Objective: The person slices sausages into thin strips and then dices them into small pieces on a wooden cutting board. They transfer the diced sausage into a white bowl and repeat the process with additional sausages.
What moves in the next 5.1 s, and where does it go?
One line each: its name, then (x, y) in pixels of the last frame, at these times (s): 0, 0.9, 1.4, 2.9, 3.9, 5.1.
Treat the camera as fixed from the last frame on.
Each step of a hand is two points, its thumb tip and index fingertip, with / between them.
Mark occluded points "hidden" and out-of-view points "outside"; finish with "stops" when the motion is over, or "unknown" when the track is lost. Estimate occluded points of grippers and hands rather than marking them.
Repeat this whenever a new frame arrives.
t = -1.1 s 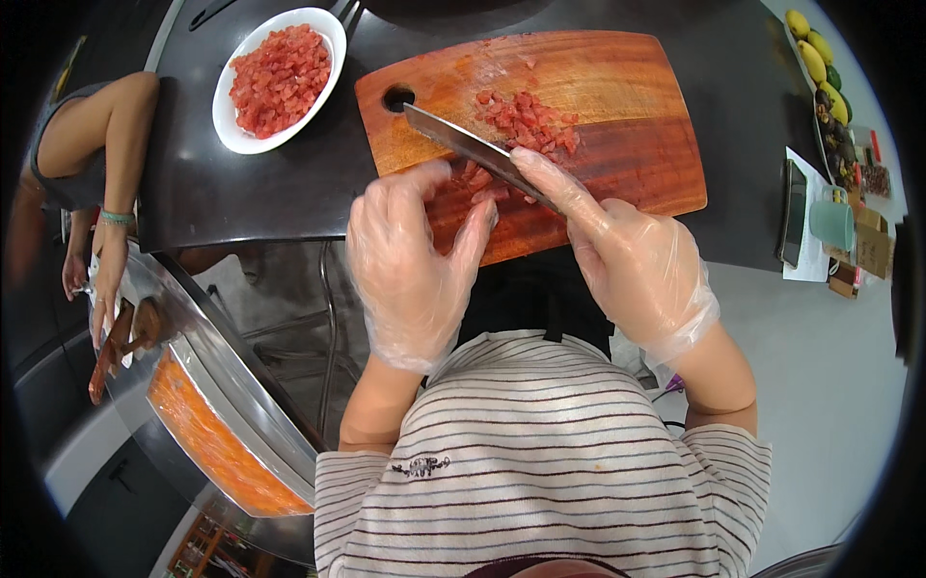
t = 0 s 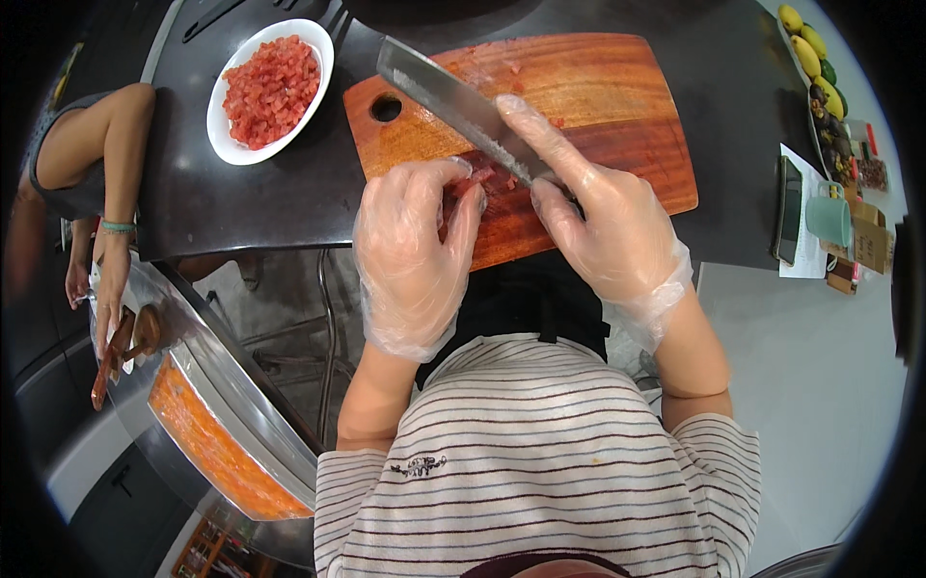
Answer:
steel kitchen knife: (469, 116) (477, 145) (469, 153) (428, 145) (458, 157) (446, 174)
red sausage pieces: (467, 179) (472, 176) (468, 176) hidden (445, 203) (434, 206)
left hand: (477, 199)/(463, 178) (476, 195)/(467, 186) (474, 202)/(468, 196) (462, 195)/(453, 184) (465, 196)/(455, 185) (453, 202)/(429, 203)
right hand: (557, 190)/(515, 112) (581, 220)/(518, 152) (575, 226)/(508, 158) (561, 216)/(480, 155) (583, 238)/(506, 172) (571, 243)/(494, 183)

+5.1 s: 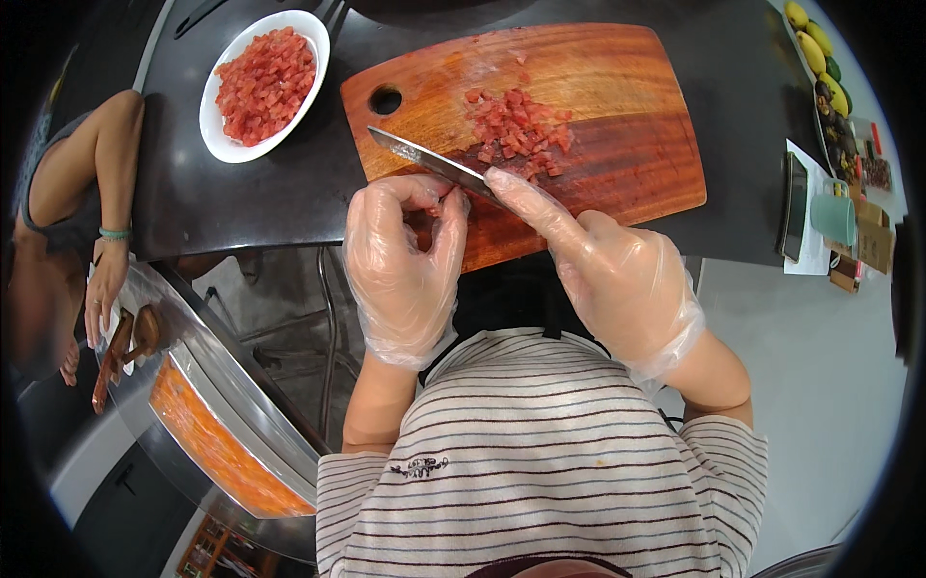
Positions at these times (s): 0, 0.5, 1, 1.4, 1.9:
steel kitchen knife: (449, 169) (515, 124) (602, 63) (538, 119) (641, 155)
red sausage pieces: (437, 202) (502, 154) (518, 144) stops
left hand: (456, 197)/(432, 199) (475, 170)/(464, 138) (460, 126)/(443, 106) (367, 94)/(401, 60) (348, 102)/(419, 52)
right hand: (577, 240)/(499, 179) (603, 208)/(571, 125) (663, 154)/(648, 103) (632, 192)/(614, 142) (658, 242)/(663, 177)

